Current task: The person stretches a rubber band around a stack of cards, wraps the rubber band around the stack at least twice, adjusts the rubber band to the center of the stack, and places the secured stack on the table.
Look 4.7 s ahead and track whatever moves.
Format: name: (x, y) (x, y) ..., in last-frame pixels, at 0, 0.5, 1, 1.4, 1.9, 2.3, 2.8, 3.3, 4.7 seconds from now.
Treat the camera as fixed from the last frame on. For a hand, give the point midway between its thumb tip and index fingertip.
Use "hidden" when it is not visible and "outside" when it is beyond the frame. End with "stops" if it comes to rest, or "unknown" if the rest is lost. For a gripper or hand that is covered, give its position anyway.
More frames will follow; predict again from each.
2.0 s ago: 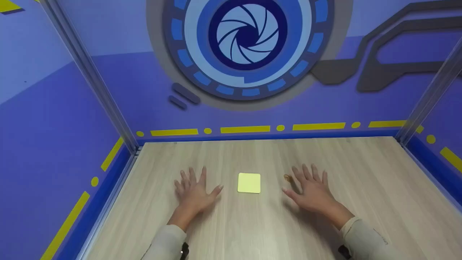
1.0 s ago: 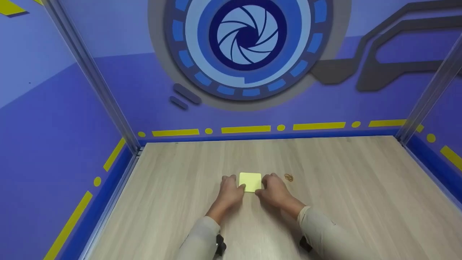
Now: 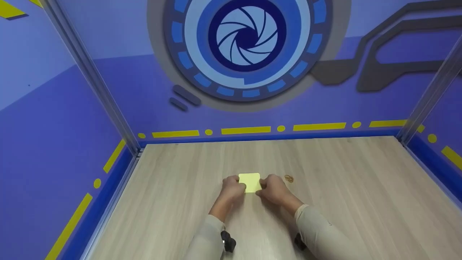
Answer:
right hand: (262, 192) (262, 194) (262, 194) (263, 194) (262, 194) (263, 193) (260, 183) stops

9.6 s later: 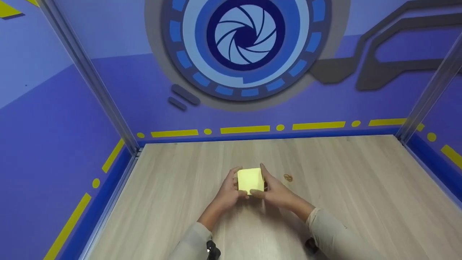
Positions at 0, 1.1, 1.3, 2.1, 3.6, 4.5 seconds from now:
right hand: (258, 179) (257, 179) (257, 179) (293, 179) (295, 174) (290, 180)

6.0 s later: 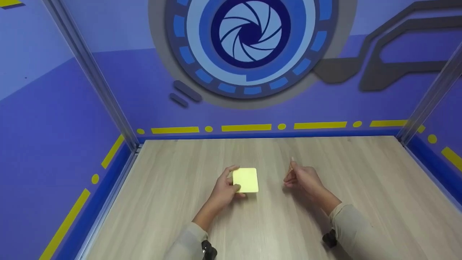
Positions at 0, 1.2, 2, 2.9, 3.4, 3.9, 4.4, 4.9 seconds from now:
thin brown rubber band: (290, 171) (287, 175) (280, 177) (275, 181) (277, 177) (273, 170) (270, 176) (267, 170)
right hand: (291, 171) (282, 172) (277, 177) (278, 180) (283, 171) (277, 171) (279, 175) (276, 171)

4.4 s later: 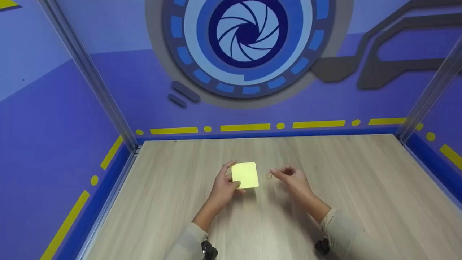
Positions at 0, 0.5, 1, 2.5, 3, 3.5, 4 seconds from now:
stack of yellow square cards: (245, 176) (245, 175) (245, 175) (256, 182) (243, 164) (238, 161) (243, 163)
thin brown rubber band: (269, 175) (266, 169) (269, 170) (263, 176) (249, 165) (245, 154) (250, 153)
left hand: (240, 174) (240, 174) (240, 174) (251, 179) (237, 168) (233, 166) (237, 167)
right hand: (278, 174) (275, 170) (272, 168) (260, 179) (256, 193) (263, 172) (264, 176)

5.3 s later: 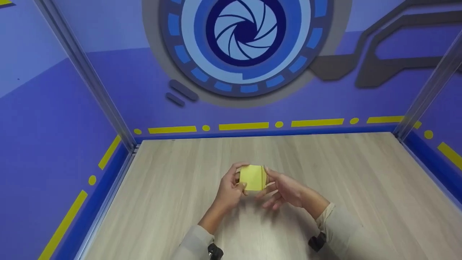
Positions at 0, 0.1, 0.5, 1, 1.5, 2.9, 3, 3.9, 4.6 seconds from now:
stack of yellow square cards: (253, 178) (253, 179) (259, 185) (252, 182) (252, 172) (235, 165) (235, 164) (254, 178) (251, 182)
thin brown rubber band: (262, 177) (263, 178) (264, 172) (264, 174) (253, 170) (243, 159) (244, 160) (260, 177) (263, 176)
left hand: (249, 176) (249, 178) (253, 181) (249, 180) (244, 173) (229, 170) (229, 169) (250, 177) (248, 180)
right hand: (263, 180) (264, 180) (261, 181) (262, 177) (256, 189) (256, 173) (260, 172) (261, 177) (261, 185)

